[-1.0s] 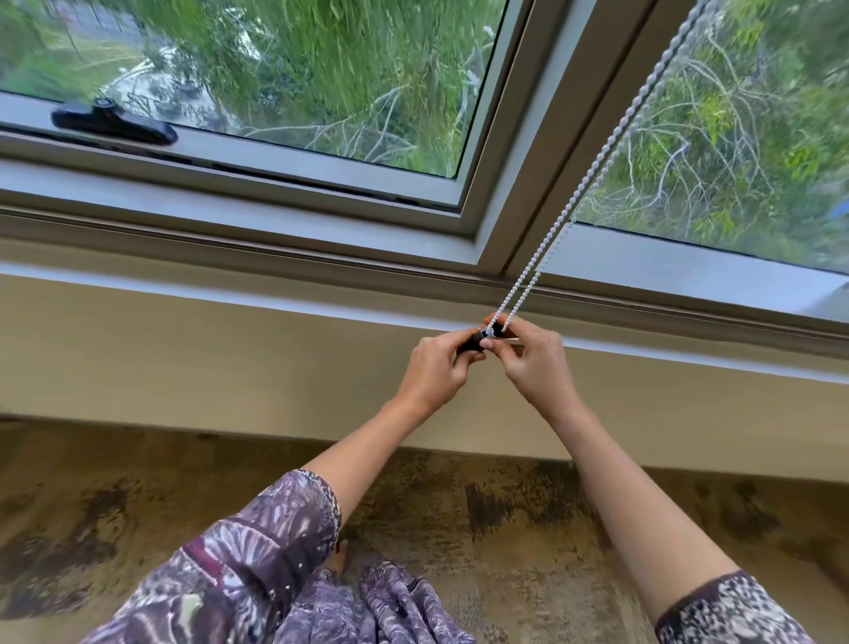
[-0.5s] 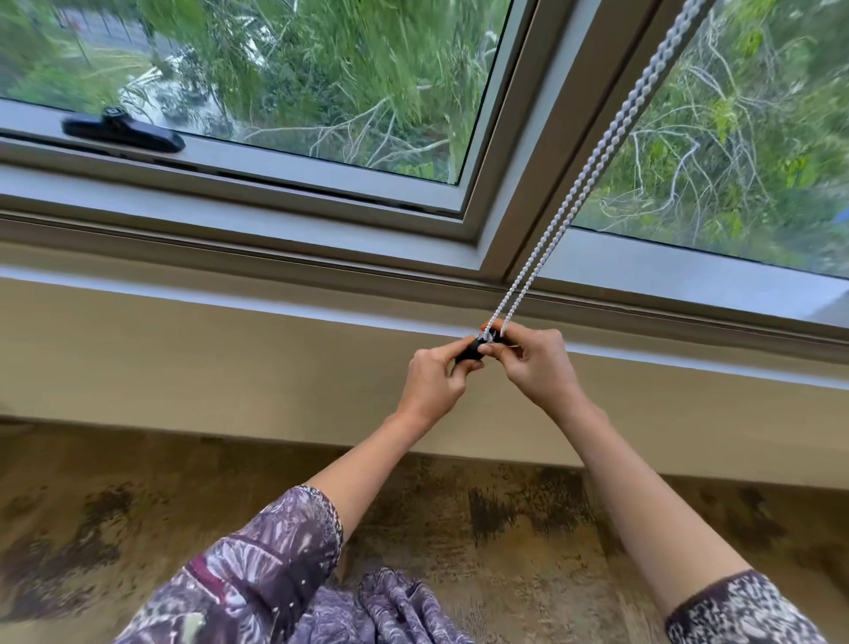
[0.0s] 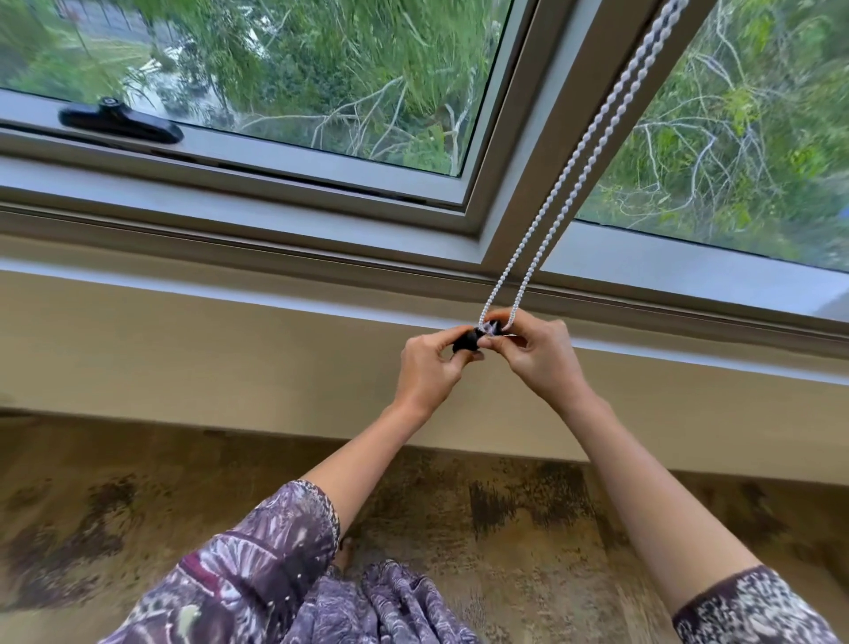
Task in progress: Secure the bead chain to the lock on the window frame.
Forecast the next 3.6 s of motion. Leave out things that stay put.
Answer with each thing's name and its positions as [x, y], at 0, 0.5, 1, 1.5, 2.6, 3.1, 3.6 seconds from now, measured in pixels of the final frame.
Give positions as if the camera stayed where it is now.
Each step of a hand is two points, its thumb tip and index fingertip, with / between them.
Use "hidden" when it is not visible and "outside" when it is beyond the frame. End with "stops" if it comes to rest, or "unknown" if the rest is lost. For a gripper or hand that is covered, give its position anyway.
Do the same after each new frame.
white bead chain loop: [565, 190] [580, 191] [573, 193] [581, 185] [573, 172] [579, 177] [647, 98]
black chain lock: [475, 336] [470, 334] [468, 340] [470, 338] [469, 347] [480, 357] [488, 353]
left hand: [477, 352]/[478, 330] [476, 344]/[470, 326] [471, 350]/[470, 335] [470, 344]/[472, 331] [470, 357]/[474, 339] [480, 371]/[479, 354] [424, 400]/[408, 363]
right hand: [483, 341]/[486, 323] [475, 340]/[481, 323] [476, 341]/[485, 331] [476, 333]/[489, 329] [468, 345]/[472, 333] [476, 360]/[481, 346] [440, 401]/[457, 404]

